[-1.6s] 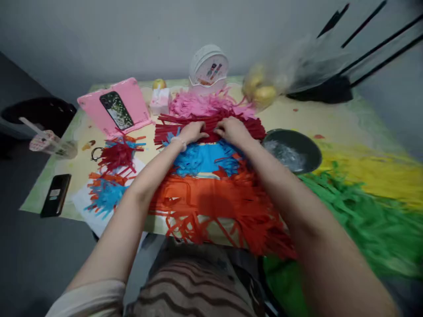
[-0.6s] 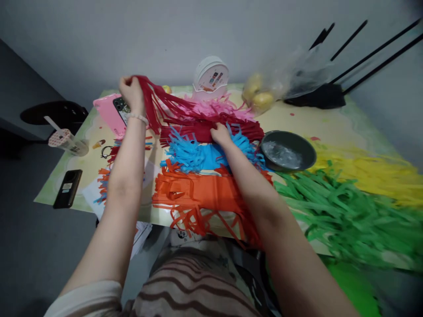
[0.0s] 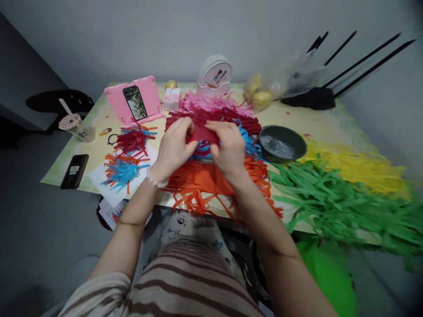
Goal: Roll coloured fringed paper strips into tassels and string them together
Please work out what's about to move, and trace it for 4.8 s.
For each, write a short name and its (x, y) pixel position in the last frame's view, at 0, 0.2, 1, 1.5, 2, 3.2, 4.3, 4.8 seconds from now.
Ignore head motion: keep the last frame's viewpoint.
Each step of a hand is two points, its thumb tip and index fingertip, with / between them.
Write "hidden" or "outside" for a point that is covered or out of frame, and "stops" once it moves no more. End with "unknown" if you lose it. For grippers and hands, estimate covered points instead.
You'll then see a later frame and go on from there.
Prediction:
dark red fringed paper strip: (201, 134) (216, 143) (225, 162) (227, 165) (218, 158) (230, 158) (232, 157) (234, 158)
left hand: (189, 139)/(193, 135) (190, 146)/(197, 141) (190, 167)/(199, 164) (204, 160)/(196, 156) (197, 154)/(195, 148) (218, 161)/(207, 156) (220, 154)/(214, 151) (222, 151)/(214, 148)
right hand: (211, 142)/(201, 124) (235, 153)/(222, 138) (254, 163)/(242, 163) (244, 187)/(226, 145) (231, 161)/(239, 161) (239, 164)/(257, 167) (249, 158)/(256, 159) (251, 165)/(251, 159)

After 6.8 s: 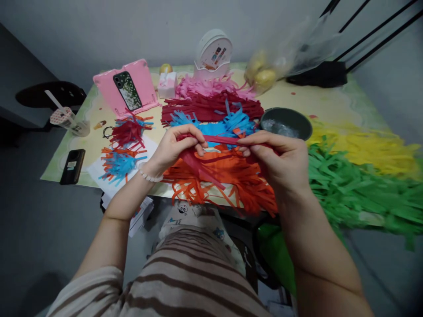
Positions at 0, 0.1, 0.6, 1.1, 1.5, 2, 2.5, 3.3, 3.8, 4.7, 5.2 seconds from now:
dark red fringed paper strip: (221, 140) (221, 141) (221, 146) (222, 145) (217, 160) (221, 153) (213, 152) (199, 142) (198, 147) (199, 158) (196, 155)
left hand: (206, 138)/(203, 143) (210, 139)/(200, 147) (211, 145)/(205, 148) (205, 148)/(208, 147) (209, 158)/(206, 162) (210, 152)/(208, 156) (210, 151)/(208, 150) (190, 119)/(189, 126) (205, 126)/(200, 130) (207, 145)/(205, 148) (204, 144)/(203, 148)
right hand: (245, 144)/(238, 144) (241, 145)/(237, 147) (234, 148)/(236, 145) (235, 148)/(238, 146) (243, 163)/(232, 168) (231, 164)/(222, 150) (214, 155)/(214, 154) (279, 116)/(275, 118) (278, 110)/(281, 112) (207, 140)/(208, 142) (201, 144)/(207, 142)

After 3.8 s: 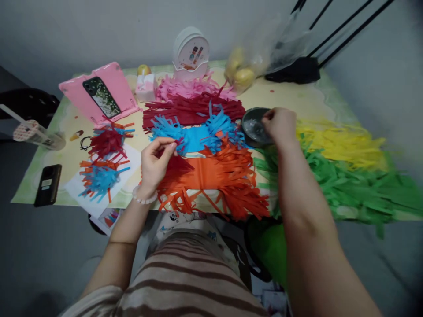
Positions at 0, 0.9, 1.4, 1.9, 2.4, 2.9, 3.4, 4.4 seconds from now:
dark red fringed paper strip: (175, 163) (175, 177) (172, 174) (173, 176) (171, 178) (171, 178) (164, 187) (94, 190)
left hand: (180, 143)/(177, 144) (183, 163)/(183, 164) (180, 161)/(181, 164) (179, 161)/(181, 162) (178, 161)/(179, 161) (176, 163)/(176, 157) (172, 170)/(174, 168) (115, 180)/(116, 175)
right hand: (256, 114)/(259, 117) (181, 159)/(185, 157) (176, 164)/(184, 157) (176, 161)/(182, 159) (172, 160)/(180, 158) (173, 158)/(180, 155) (173, 164)/(181, 164) (193, 155)/(192, 155)

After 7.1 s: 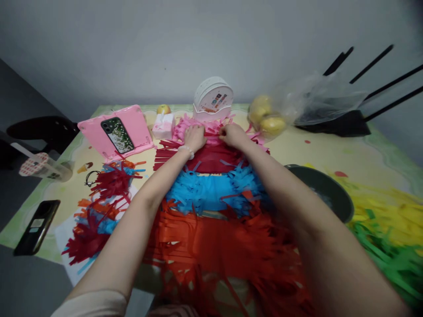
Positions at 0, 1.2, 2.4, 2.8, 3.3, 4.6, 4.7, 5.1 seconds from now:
pink fringed paper strip: (212, 133) (168, 95) outside outside outside outside outside outside
left hand: (204, 137)/(203, 133) (139, 76)/(135, 74) outside/(191, 315) outside/(198, 308) outside/(218, 275) outside/(194, 303) outside/(188, 307) outside/(202, 306)

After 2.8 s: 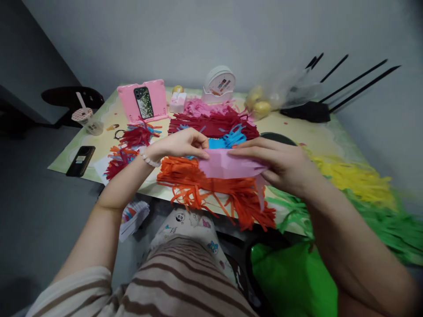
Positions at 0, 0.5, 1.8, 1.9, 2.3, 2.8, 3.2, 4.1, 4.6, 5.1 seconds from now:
pink fringed paper strip: (226, 164) (225, 154) (231, 155) (230, 156) (232, 154) (233, 159) (234, 155) (230, 152) (226, 151) (225, 150)
left hand: (214, 162)/(203, 159) (219, 161)/(214, 149) (222, 153)/(202, 154) (222, 152)/(199, 152) (221, 156)/(205, 153) (223, 160)/(201, 157) (225, 158)/(212, 156) (211, 154)/(210, 159) (222, 153)/(212, 146) (213, 146)/(214, 148)
right hand: (249, 165)/(227, 154) (227, 150)/(247, 158) (239, 156)/(249, 160) (240, 154)/(252, 163) (240, 153)/(255, 163) (242, 159)/(260, 166) (241, 156)/(257, 164) (249, 159)/(244, 167) (233, 154)/(235, 150) (237, 151)/(235, 150)

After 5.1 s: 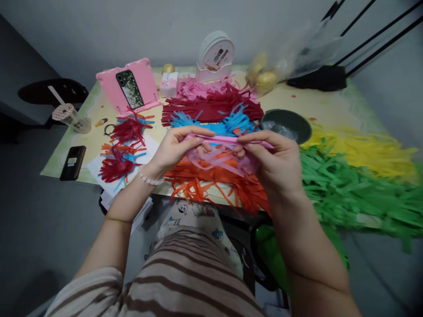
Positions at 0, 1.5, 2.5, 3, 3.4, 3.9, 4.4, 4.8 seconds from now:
pink fringed paper strip: (223, 141) (218, 154) (209, 155) (215, 140) (188, 143) (184, 155) (185, 162) (177, 167)
left hand: (209, 138)/(211, 140) (206, 157)/(203, 161) (203, 155)/(203, 151) (216, 140)/(214, 138) (180, 116)/(177, 124) (186, 139)/(182, 139) (192, 146)/(191, 150) (185, 152)/(184, 156)
right hand: (238, 142)/(236, 140) (233, 156)/(232, 156) (210, 163)/(210, 160) (213, 146)/(210, 141) (281, 115)/(276, 118) (272, 111)/(284, 123) (194, 150)/(195, 146) (182, 155)/(188, 151)

